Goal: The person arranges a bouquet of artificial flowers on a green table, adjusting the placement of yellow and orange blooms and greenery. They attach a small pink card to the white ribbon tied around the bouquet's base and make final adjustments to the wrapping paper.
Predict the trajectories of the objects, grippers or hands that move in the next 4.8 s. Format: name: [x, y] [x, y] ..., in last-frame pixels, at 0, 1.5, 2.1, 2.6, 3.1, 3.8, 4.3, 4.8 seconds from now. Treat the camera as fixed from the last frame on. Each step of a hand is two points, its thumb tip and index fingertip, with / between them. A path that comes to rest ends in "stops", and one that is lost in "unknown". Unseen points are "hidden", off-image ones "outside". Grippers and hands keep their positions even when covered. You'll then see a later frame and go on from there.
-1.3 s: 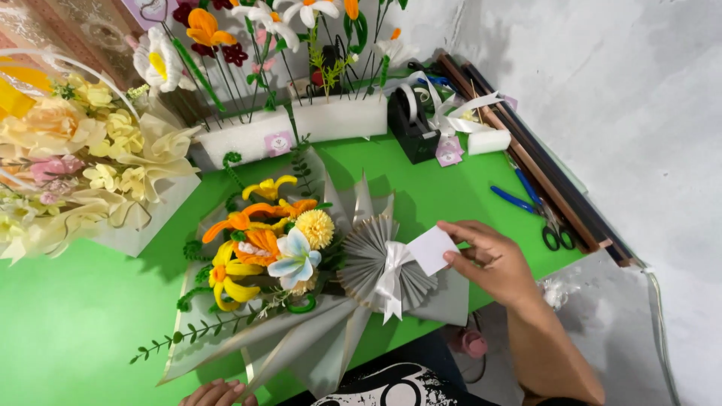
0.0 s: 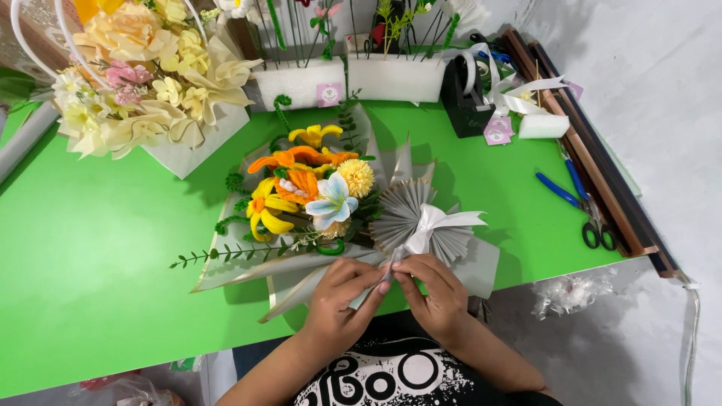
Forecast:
small pink card with white back: [388, 268] [388, 257] [392, 257] [397, 254] [401, 256] [404, 255] [403, 263] [403, 269]
left hand: [387, 286]/[392, 271] [384, 287]/[388, 273] [391, 288]/[391, 282] [397, 286]/[399, 276] [399, 287]/[404, 272] [401, 285]/[407, 267] [397, 295]/[402, 281] [398, 297]/[400, 288]
right hand: [396, 277]/[394, 267] [394, 275]/[393, 269] [397, 278]/[400, 272] [404, 273]/[404, 267] [404, 280]/[405, 267] [409, 279]/[407, 268] [407, 287]/[407, 283] [407, 289]/[403, 279]

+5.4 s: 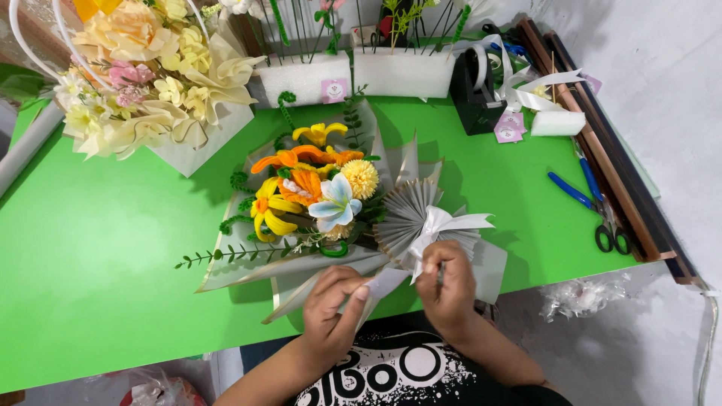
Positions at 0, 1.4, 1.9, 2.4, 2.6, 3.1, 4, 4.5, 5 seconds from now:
small pink card with white back: [386, 282] [392, 281] [341, 285] [308, 279] [308, 277] [313, 276] [305, 278] stops
small white backing strip: [441, 267] [451, 266] [671, 283] [603, 286] [603, 284] [598, 286] hidden hidden hidden
left hand: [368, 290]/[378, 281] [372, 287]/[380, 277] [333, 291]/[333, 283] [304, 289]/[299, 282] [302, 286]/[298, 280] [308, 284]/[304, 277] [301, 288]/[297, 280] stops
right hand: [426, 267]/[425, 266] [441, 254]/[441, 256] [666, 292]/[669, 284] [600, 291]/[600, 281] [583, 281]/[604, 283] [596, 298]/[600, 284] [428, 280]/[424, 271] [454, 271]/[450, 267] [455, 271]/[454, 275]

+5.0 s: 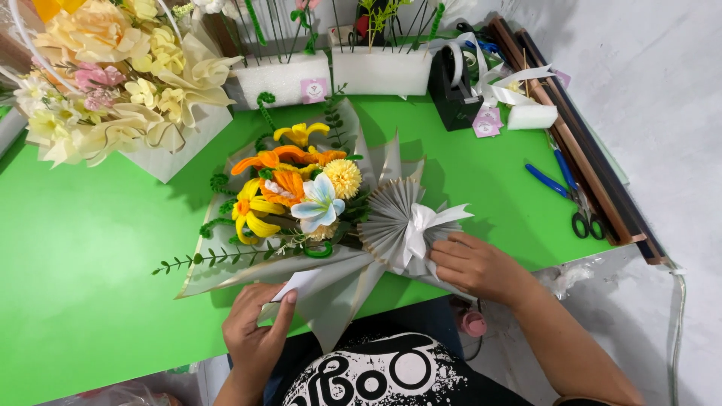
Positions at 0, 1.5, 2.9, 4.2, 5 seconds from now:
small pink card with white back: [297, 284] [393, 274] [396, 272] [400, 274] [402, 278]
left hand: [292, 293]/[289, 287] [392, 272]/[393, 261] [397, 271]/[397, 257] [399, 273]/[399, 263] [401, 278]/[401, 265]
right hand: [442, 267]/[441, 271] [417, 272]/[419, 267] [431, 262]/[423, 255] [457, 235]/[456, 221] [446, 217]/[449, 216]

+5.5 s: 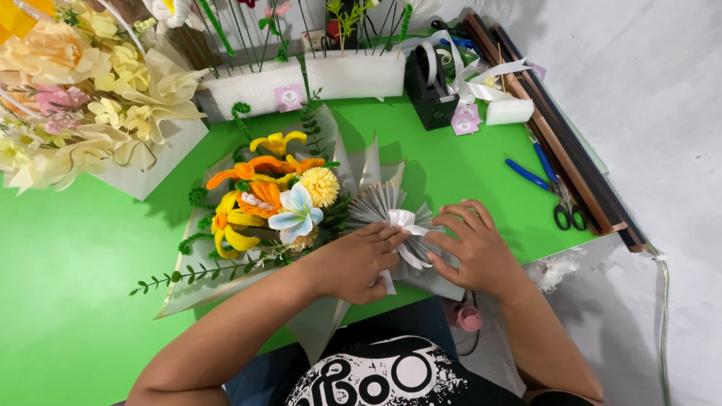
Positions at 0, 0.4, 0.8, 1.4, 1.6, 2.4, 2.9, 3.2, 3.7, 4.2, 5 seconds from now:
small pink card with white back: [387, 282] [376, 285] [301, 314] [299, 321] [300, 320] [300, 313] [310, 268] [322, 277] [274, 225] [312, 217] [331, 233]
left hand: [386, 282]/[387, 267] [371, 288]/[372, 280] [294, 316]/[297, 307] [290, 323]/[288, 304] [291, 321]/[289, 302] [290, 314]/[291, 305] [305, 278]/[305, 252] [304, 307]/[318, 300] [272, 231]/[260, 209] [309, 237]/[303, 206] [321, 252]/[319, 220]
right hand: [428, 253]/[429, 244] [482, 157]/[482, 154] [481, 91]/[474, 98] [437, 72]/[446, 62] [455, 83]/[461, 65] [457, 125]/[461, 118] [477, 237]/[477, 232] [435, 304]/[435, 304] [381, 267]/[377, 251] [350, 248]/[348, 243] [353, 256]/[367, 243]

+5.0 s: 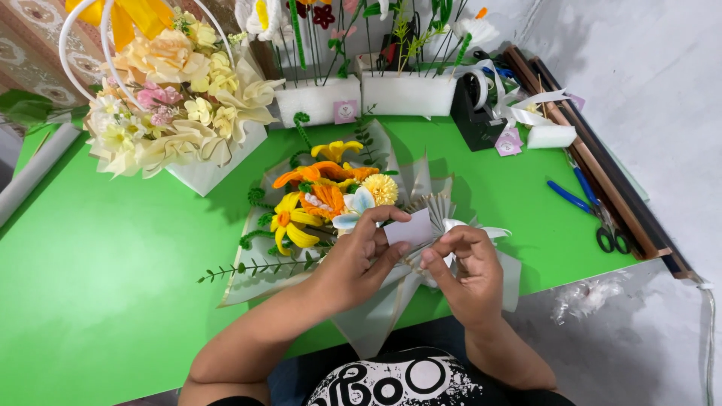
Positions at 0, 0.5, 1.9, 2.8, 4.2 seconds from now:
small pink card with white back: [411, 229] [413, 232] [406, 237] [415, 262] [419, 270]
left hand: [399, 247]/[401, 216] [401, 248]/[406, 220] [393, 246]/[404, 222] [410, 271]/[423, 243] [410, 280]/[424, 250]
right hand: [428, 253]/[443, 242] [420, 249]/[437, 254] [408, 266]/[411, 259] [421, 261]/[432, 264] [428, 278]/[425, 270]

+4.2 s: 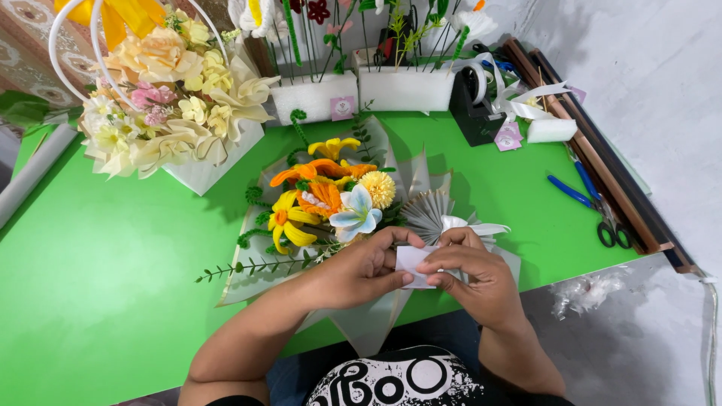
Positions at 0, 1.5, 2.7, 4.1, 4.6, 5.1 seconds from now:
small pink card with white back: [416, 267] [416, 269] [415, 271] [420, 266] [422, 265] [489, 247]
left hand: [408, 278]/[421, 248] [409, 282]/[423, 250] [399, 287]/[415, 247] [408, 270]/[406, 239] [408, 270]/[415, 279] [407, 297]/[412, 308]
right hand: [425, 276]/[422, 268] [428, 260]/[429, 256] [420, 266]/[445, 239] [488, 257]/[444, 230] [451, 284]/[440, 257] [506, 253]/[501, 235]

